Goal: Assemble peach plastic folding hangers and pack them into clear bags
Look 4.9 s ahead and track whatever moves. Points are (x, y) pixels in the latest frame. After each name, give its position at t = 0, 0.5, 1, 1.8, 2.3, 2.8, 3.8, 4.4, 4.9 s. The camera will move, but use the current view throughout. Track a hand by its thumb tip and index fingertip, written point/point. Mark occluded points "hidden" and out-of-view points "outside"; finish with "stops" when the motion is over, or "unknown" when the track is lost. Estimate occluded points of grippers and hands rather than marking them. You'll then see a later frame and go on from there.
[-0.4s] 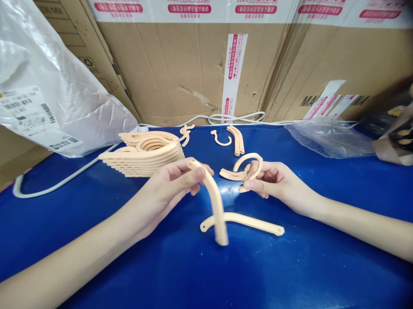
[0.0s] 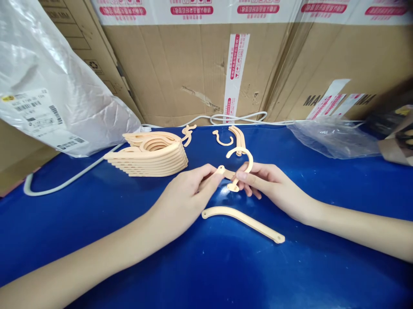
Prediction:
peach plastic hanger hook: (248, 160) (252, 155) (249, 159) (247, 162) (246, 161) (249, 161) (251, 161) (250, 161) (254, 166)
long peach hanger arm: (216, 174) (198, 180) (203, 182) (201, 183) (201, 184) (201, 185) (201, 186) (201, 186) (196, 186)
left hand: (225, 174)/(224, 187) (219, 188)/(224, 189) (222, 192)/(229, 188) (224, 196)/(233, 185) (223, 197)/(234, 184) (224, 198)/(231, 186) (225, 197)/(228, 190) (225, 196)/(228, 188) (222, 196)/(227, 186)
right hand: (234, 175)/(238, 187) (240, 168)/(244, 154) (240, 172)/(241, 158) (240, 172)/(237, 158) (239, 173)/(234, 158) (240, 175)/(237, 155) (239, 175)/(236, 146) (239, 174)/(236, 147) (237, 181)/(240, 160)

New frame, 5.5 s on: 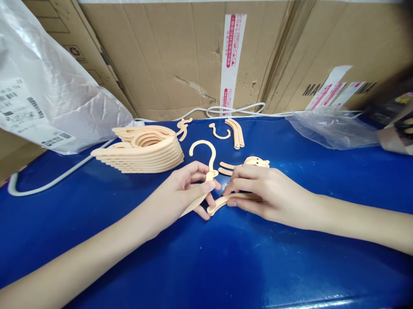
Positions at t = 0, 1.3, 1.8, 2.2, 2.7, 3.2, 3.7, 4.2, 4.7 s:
peach plastic hanger hook: (212, 153) (217, 157) (223, 161) (223, 160) (221, 159) (223, 160) (224, 162) (228, 163) (232, 167)
long peach hanger arm: (192, 205) (182, 215) (186, 219) (187, 219) (186, 219) (188, 219) (188, 219) (175, 199) (177, 196)
long peach hanger arm: (242, 196) (235, 188) (235, 195) (234, 196) (233, 197) (234, 198) (234, 199) (242, 200) (250, 190)
left hand: (220, 182)/(217, 177) (218, 175)/(229, 178) (222, 185)/(231, 187) (222, 185)/(232, 186) (222, 184)/(232, 185) (223, 185)/(232, 187) (224, 186)/(231, 192) (215, 192)/(211, 198) (221, 207)/(217, 199)
right hand: (231, 202)/(226, 202) (232, 193)/(236, 196) (231, 202)/(238, 198) (230, 204)/(237, 200) (230, 203)/(241, 202) (232, 204)/(242, 204) (232, 203)/(244, 203) (230, 203)/(248, 206) (230, 206)/(238, 190)

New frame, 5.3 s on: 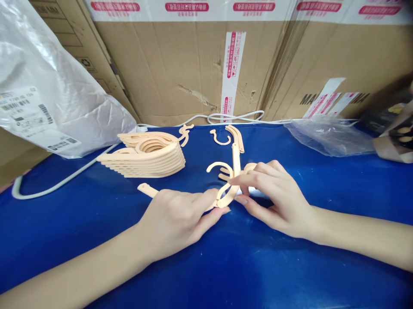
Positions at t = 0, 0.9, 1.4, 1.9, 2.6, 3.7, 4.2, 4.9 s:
peach plastic hanger hook: (229, 170) (235, 167) (256, 177) (256, 175) (248, 172) (239, 173) (247, 174) (243, 170)
long peach hanger arm: (174, 201) (235, 211) (256, 194) (258, 196) (246, 185) (234, 203) (233, 209) (233, 200)
long peach hanger arm: (236, 175) (243, 155) (249, 173) (247, 168) (238, 164) (246, 167) (255, 166) (253, 160)
small peach hanger extension clip: (225, 178) (225, 178) (225, 178) (225, 178) (214, 178) (217, 177) (209, 183) (213, 188)
small peach hanger extension clip: (248, 167) (248, 167) (248, 167) (231, 174) (217, 172) (218, 174) (216, 176) (207, 177)
left hand: (225, 208)/(221, 199) (228, 215)/(222, 213) (230, 213)/(238, 185) (234, 215)/(233, 180) (213, 194)/(215, 174) (195, 181)/(215, 164) (214, 187)/(214, 173) (221, 193)/(207, 197)
right hand: (239, 195)/(230, 186) (253, 178)/(251, 184) (256, 170)/(259, 170) (255, 169)/(259, 167) (255, 167)/(242, 174) (230, 210)/(235, 203) (230, 217)/(236, 205) (235, 203)/(238, 198)

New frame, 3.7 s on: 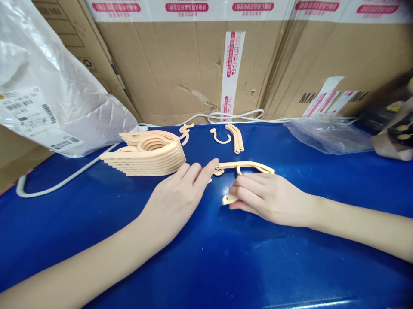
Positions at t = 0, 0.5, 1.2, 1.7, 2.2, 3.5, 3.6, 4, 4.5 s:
long peach hanger arm: (234, 199) (233, 205) (233, 196) (233, 189) (233, 191) (234, 195) (235, 195) (235, 195) (237, 201)
long peach hanger arm: (245, 164) (254, 163) (252, 158) (250, 154) (249, 154) (242, 165) (242, 164) (243, 160) (240, 161)
small peach hanger extension clip: (217, 173) (210, 180) (213, 183) (214, 183) (213, 191) (216, 200) (216, 200) (214, 201) (207, 219)
small peach hanger extension clip: (218, 171) (216, 173) (208, 174) stops
left hand: (196, 178)/(215, 162) (215, 184)/(214, 170) (221, 189)/(208, 194) (221, 188)/(209, 190) (216, 198)/(213, 182) (219, 197)/(203, 202) (218, 197)/(203, 202) (221, 199)/(205, 203) (227, 204)/(212, 222)
right hand: (230, 206)/(234, 200) (230, 213)/(235, 201) (235, 199)/(237, 195) (233, 194)/(228, 185) (232, 196)/(228, 188) (235, 201)/(226, 195) (235, 201)/(226, 194) (235, 201)/(224, 191) (233, 210)/(228, 195)

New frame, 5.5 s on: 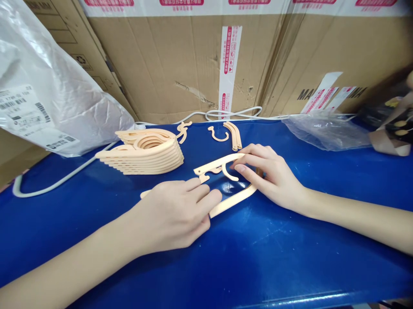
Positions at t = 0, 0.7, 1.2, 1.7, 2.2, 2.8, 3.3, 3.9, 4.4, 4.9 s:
peach plastic hanger hook: (226, 173) (222, 162) (222, 157) hidden hidden (239, 205) (229, 191) (213, 188) hidden hidden
long peach hanger arm: (236, 198) (231, 202) (232, 214) (227, 206) (230, 208) (256, 242) (209, 204) (205, 168) (199, 165) (201, 162)
long peach hanger arm: (226, 160) (227, 154) (230, 150) (220, 168) (221, 176) (245, 201) (240, 206) (214, 208) (214, 207) (208, 192)
small peach hanger extension clip: (208, 212) (220, 189) (217, 213) hidden hidden hidden (226, 177) (212, 170) (211, 163) hidden
small peach hanger extension clip: (203, 177) (203, 177) (203, 177) (203, 177) (203, 177) (203, 178) (252, 148) (242, 149) (242, 147) (249, 156)
left hand: (208, 204)/(205, 207) (210, 191)/(215, 185) (216, 203)/(224, 196) (211, 205)/(219, 196) (211, 204)/(213, 202) (236, 239)/(247, 232) (212, 189)/(218, 188) (199, 178)/(204, 179) (226, 206)/(224, 190) (219, 193)/(213, 195)
right hand: (237, 166)/(234, 172) (236, 167)/(231, 170) (238, 165)/(230, 167) (234, 183)/(223, 183) (235, 190)/(226, 186) (225, 174)/(222, 174) (278, 127)/(268, 135) (242, 149)/(241, 154) (240, 151)/(231, 159) (236, 156)/(241, 157)

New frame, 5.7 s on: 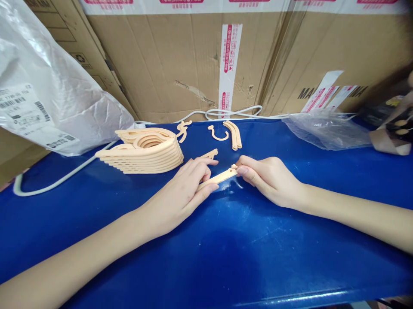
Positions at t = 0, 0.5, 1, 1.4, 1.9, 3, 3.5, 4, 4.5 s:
long peach hanger arm: (210, 182) (210, 183) (211, 184) (213, 186) (212, 188) (213, 209) (217, 206) (218, 209) (216, 203)
small peach hanger extension clip: (237, 168) (243, 173) (244, 176) (240, 181) (242, 184) (252, 205) (251, 196) (234, 187) (231, 182)
left hand: (216, 183)/(209, 189) (216, 184)/(209, 189) (217, 186)/(210, 195) (217, 190)/(210, 199) (218, 190)/(209, 201) (210, 184)/(213, 183) (207, 182)/(213, 170) (206, 182)/(211, 169) (206, 179)/(209, 165)
right hand: (237, 168)/(244, 180) (230, 181)/(238, 180) (231, 181)/(245, 185) (232, 186)/(246, 184) (232, 186)/(248, 182) (236, 229)/(251, 201) (237, 233)/(241, 198) (235, 223)/(231, 211) (231, 215)/(225, 193)

